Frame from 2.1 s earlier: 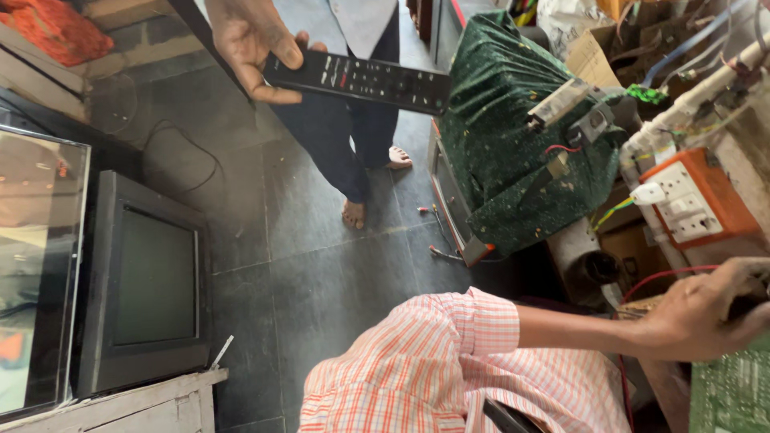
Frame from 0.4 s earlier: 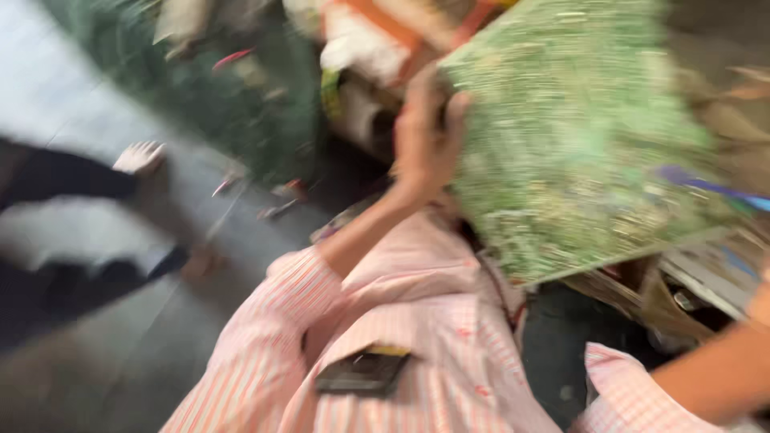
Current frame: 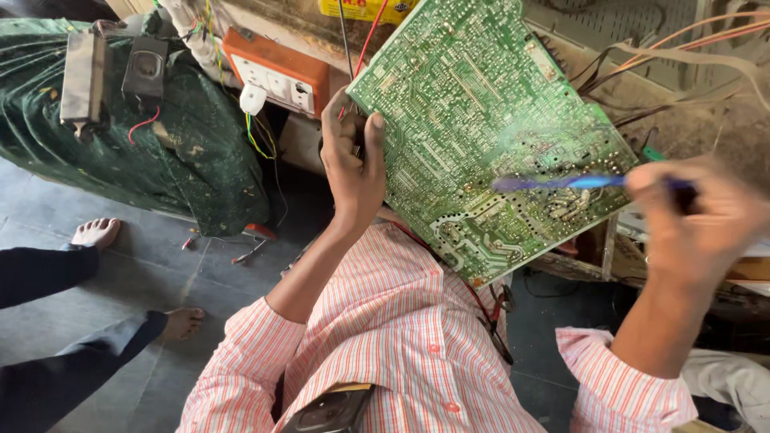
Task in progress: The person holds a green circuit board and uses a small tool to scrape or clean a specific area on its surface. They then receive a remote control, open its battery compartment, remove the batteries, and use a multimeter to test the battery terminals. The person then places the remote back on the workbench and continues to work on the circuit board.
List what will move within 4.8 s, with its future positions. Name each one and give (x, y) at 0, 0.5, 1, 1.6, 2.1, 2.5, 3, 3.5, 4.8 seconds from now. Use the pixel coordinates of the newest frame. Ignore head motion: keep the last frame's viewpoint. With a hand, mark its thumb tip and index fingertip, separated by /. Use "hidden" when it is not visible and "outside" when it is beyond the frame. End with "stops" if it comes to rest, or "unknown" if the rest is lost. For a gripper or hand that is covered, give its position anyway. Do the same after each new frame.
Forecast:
green circuit board: (484, 138) (487, 138) (491, 143) (501, 140) (511, 142) (533, 142) (545, 142) (533, 137) (478, 172)
blue toothbrush: (592, 182) (597, 180) (629, 172) (577, 195) hidden hidden hidden hidden hidden
left hand: (375, 119)/(350, 89) (375, 117)/(350, 87) (375, 116)/(352, 87) (378, 117)/(356, 91) (382, 118)/(360, 89) (390, 118)/(368, 89) (393, 117)/(371, 91) (396, 125)/(369, 96) (416, 147)/(397, 132)
right hand: (651, 181)/(661, 179) (668, 174)/(675, 184) (635, 201)/(648, 212) (628, 200)/(635, 207) (721, 223)/(718, 226) unknown

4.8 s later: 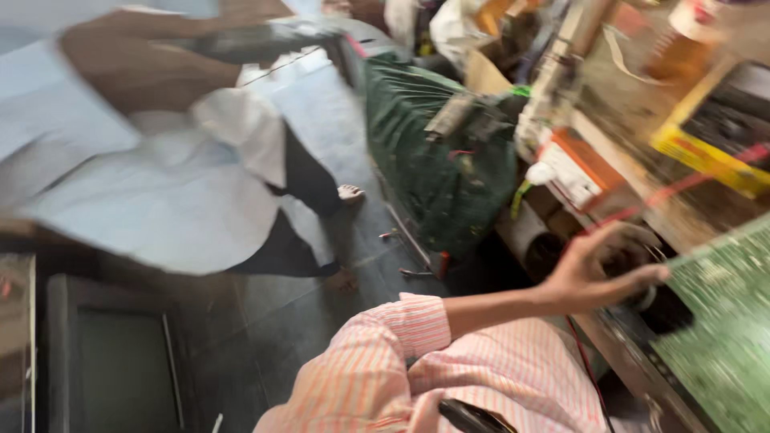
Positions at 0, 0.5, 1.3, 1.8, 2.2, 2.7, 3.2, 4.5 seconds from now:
green circuit board: (728, 331) outside stops
black remote control: hidden (333, 190) (609, 338) (646, 416) (679, 390) (669, 377) (644, 374) (602, 317)
black remote battery cover: hidden hidden hidden hidden hidden (672, 378) (646, 375) (654, 395)
left hand: (656, 277)/(642, 255) (397, 234)/(411, 171) (591, 373)/(623, 359) (601, 409)/(640, 421) (615, 327)/(643, 334) (620, 331)/(644, 311) (626, 343)/(644, 326) (582, 270)/(636, 294)

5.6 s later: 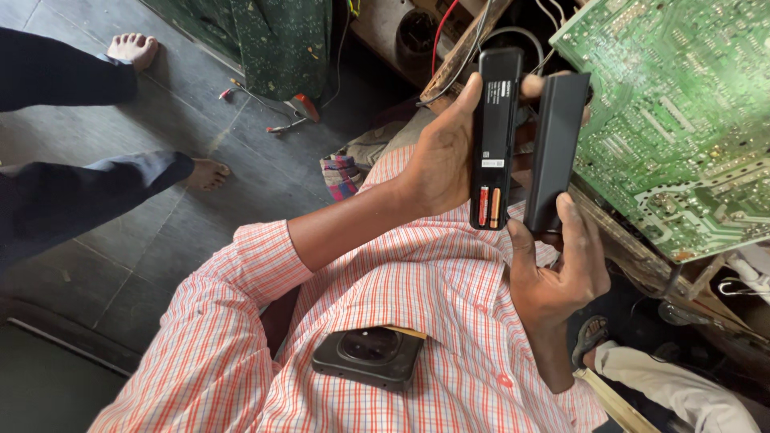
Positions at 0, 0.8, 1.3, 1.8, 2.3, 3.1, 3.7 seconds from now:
black remote battery cover: (557, 150) (537, 131) (542, 132) (537, 136) (539, 136) stops
red battery: (484, 206) (476, 205) (496, 214) (517, 224) hidden hidden hidden
left hand: (471, 74)/(537, 102) (518, 132)/(546, 93) (523, 138)/(546, 102) (524, 123)/(547, 91) (526, 125)/(550, 89) (536, 132)/(556, 86) (539, 119)/(564, 85)
right hand: (509, 219)/(563, 196) (479, 219)/(484, 197) (470, 206)/(483, 197) (525, 221)/(544, 218) (531, 219)/(533, 214) (510, 243)/(499, 230) (495, 247)/(488, 222)

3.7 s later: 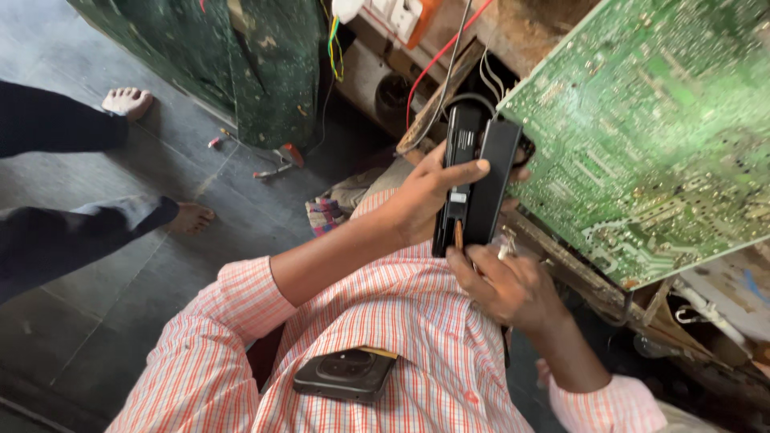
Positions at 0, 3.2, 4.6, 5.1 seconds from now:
copper-coloured battery: (458, 235) hidden (430, 231) (432, 236)
right hand: (461, 275)/(453, 253) (486, 266)/(477, 261) (507, 286)/(507, 287) (518, 321)/(524, 321)

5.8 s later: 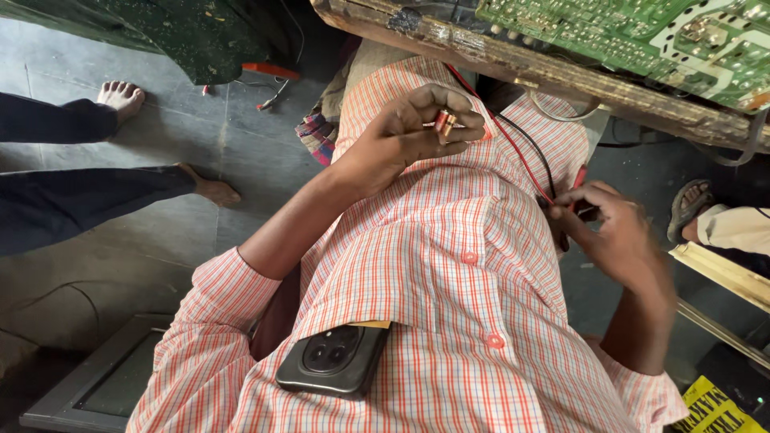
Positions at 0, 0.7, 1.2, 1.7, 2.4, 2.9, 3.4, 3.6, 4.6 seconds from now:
red battery: (440, 121) (449, 131) (482, 125) (505, 136) (511, 138) (524, 156) (529, 176) (535, 180) (536, 176)
copper-coloured battery: (449, 126) (461, 131) (493, 129) (516, 141) (524, 139) (542, 155) (550, 175) (556, 180) (554, 172)
red multimeter probe: (579, 180) (580, 167) (578, 168) (553, 180) (575, 178) (574, 145) (567, 164) (574, 170) (572, 169)
black multimeter probe: (550, 209) (558, 180) (548, 186) (521, 188) (524, 195) (531, 212) (528, 236) stops
left hand: (445, 137)/(462, 109) (458, 148)/(479, 114) (489, 170)/(518, 129) (508, 178)/(545, 138) (512, 183)/(556, 146) (515, 211)/(555, 187) (517, 233)/(571, 212) (517, 233)/(574, 215) (517, 224)/(573, 205)
right hand: (553, 223)/(557, 201) (548, 195)/(563, 173) (543, 201)/(554, 179) (522, 206)/(536, 185) (544, 226)/(558, 182) (608, 192)/(620, 171) (567, 161)/(569, 141) (561, 163)/(563, 139) (559, 168)/(560, 136)

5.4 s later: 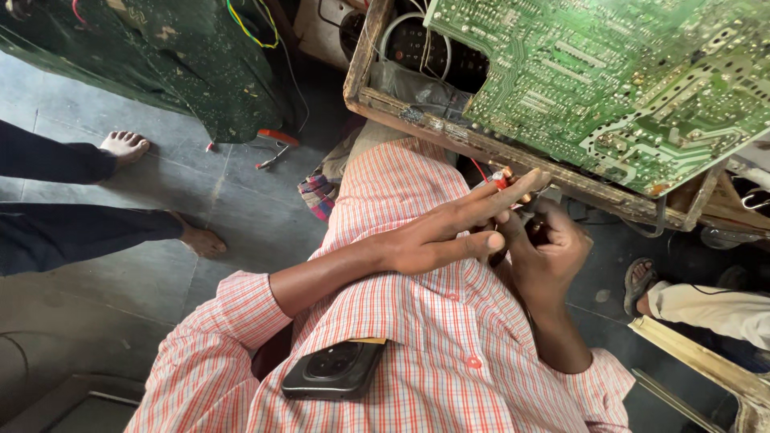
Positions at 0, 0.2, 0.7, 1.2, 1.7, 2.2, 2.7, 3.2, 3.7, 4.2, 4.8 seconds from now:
red battery: (499, 182) (498, 188) (512, 205) (488, 170) (495, 178) (517, 210) (517, 220) (518, 220) (516, 221) hidden hidden
copper-coloured battery: (508, 176) (507, 180) (495, 181) (476, 171) (484, 177) (505, 202) (507, 214) (508, 214) (506, 215) (510, 218) (510, 232)
black multimeter probe: (500, 250) (511, 245) (531, 235) (513, 226) (507, 232) (505, 250) (504, 260) (504, 261) (502, 261) hidden hidden
left hand: (499, 245)/(527, 176) (499, 249)/(525, 177) (488, 217)/(516, 191) (487, 209)/(501, 179) (492, 218)/(509, 186) (498, 247)/(517, 230) (497, 260)/(516, 242) (496, 259)/(514, 242) (494, 260)/(517, 246) (482, 256)/(503, 251) outside
right hand: (507, 210)/(516, 205) (514, 210)/(512, 217) (510, 213)/(524, 210) (496, 225)/(503, 209) (484, 227)/(491, 211) (534, 210)/(532, 193) (525, 210)/(520, 193) (522, 212)/(519, 192) (523, 215)/(520, 195) (514, 221)/(511, 200) (526, 228)/(516, 214)

